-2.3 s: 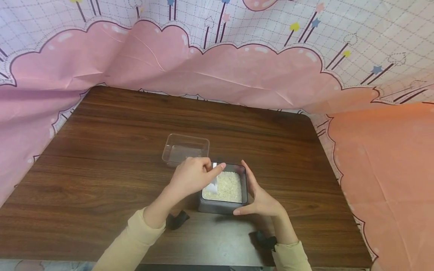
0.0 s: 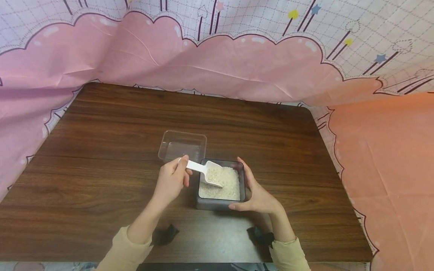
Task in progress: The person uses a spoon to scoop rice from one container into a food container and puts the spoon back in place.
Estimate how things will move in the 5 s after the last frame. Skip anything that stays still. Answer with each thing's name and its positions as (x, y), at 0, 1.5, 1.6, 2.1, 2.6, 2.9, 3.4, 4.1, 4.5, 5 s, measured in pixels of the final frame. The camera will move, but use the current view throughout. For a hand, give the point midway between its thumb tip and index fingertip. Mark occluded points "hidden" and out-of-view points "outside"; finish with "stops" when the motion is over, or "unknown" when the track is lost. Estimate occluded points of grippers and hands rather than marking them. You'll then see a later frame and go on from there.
white plastic scoop: (205, 170) (198, 164) (195, 162) (164, 142) (162, 141) (167, 141) (179, 143) (167, 133) (166, 136) (189, 155)
left hand: (192, 166) (177, 165) (174, 163) (144, 147) (146, 143) (154, 139) (167, 139) (153, 132) (149, 135) (169, 153)

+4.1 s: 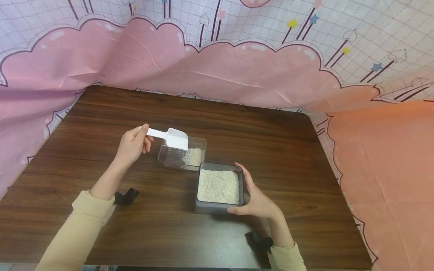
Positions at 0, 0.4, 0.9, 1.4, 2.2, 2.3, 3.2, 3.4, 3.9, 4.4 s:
white plastic scoop: (167, 136) (167, 139) (189, 158) (205, 174) (211, 180) (211, 180) (215, 182) (212, 182) (204, 175) (203, 173)
left hand: (154, 134) (150, 138) (169, 155) (188, 171) (198, 175) (199, 177) (198, 181) (194, 180) (182, 176) (181, 174)

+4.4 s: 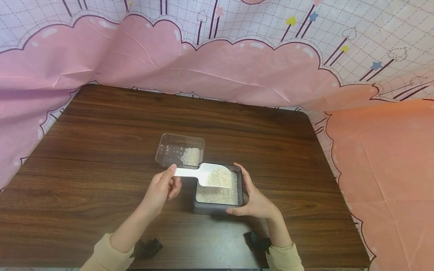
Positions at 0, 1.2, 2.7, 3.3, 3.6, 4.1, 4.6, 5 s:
white plastic scoop: (201, 174) (178, 156) (165, 144) (168, 146) (170, 148) (173, 148) (171, 149) (164, 147)
left hand: (179, 175) (154, 161) (148, 147) (153, 145) (157, 146) (162, 144) (161, 148) (156, 148)

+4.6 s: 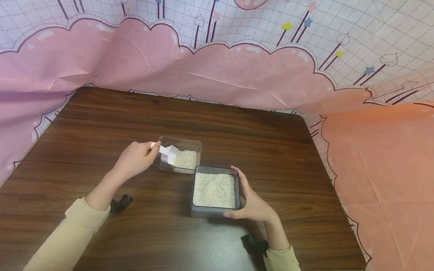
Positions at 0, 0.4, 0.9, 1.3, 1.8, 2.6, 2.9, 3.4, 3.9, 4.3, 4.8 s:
white plastic scoop: (168, 152) (161, 149) (157, 148) (156, 144) (160, 143) (193, 173) (197, 176) (202, 177) (203, 178) stops
left hand: (158, 151) (152, 151) (145, 150) (137, 149) (136, 150) (175, 170) (182, 172) (192, 173) (190, 175) (187, 175) (189, 178)

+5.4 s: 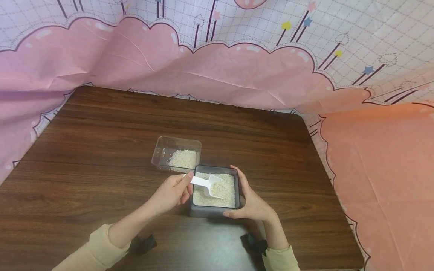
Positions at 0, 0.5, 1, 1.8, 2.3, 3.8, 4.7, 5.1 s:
white plastic scoop: (208, 184) (207, 183) (203, 181) (197, 178) (194, 172) (156, 146) (158, 149) (163, 151)
left hand: (196, 183) (193, 180) (186, 179) (178, 177) (173, 175) (138, 151) (146, 150) (155, 151)

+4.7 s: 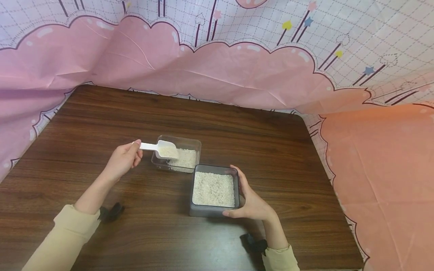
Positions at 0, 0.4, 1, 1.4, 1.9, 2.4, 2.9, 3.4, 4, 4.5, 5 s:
white plastic scoop: (158, 148) (163, 150) (163, 150) (159, 143) (164, 141) (191, 167) (202, 178) (205, 179) (208, 181) (210, 183) (204, 177)
left hand: (146, 148) (155, 149) (156, 150) (148, 144) (143, 143) (169, 165) (186, 176) (190, 177) (194, 181) (196, 182) (186, 177)

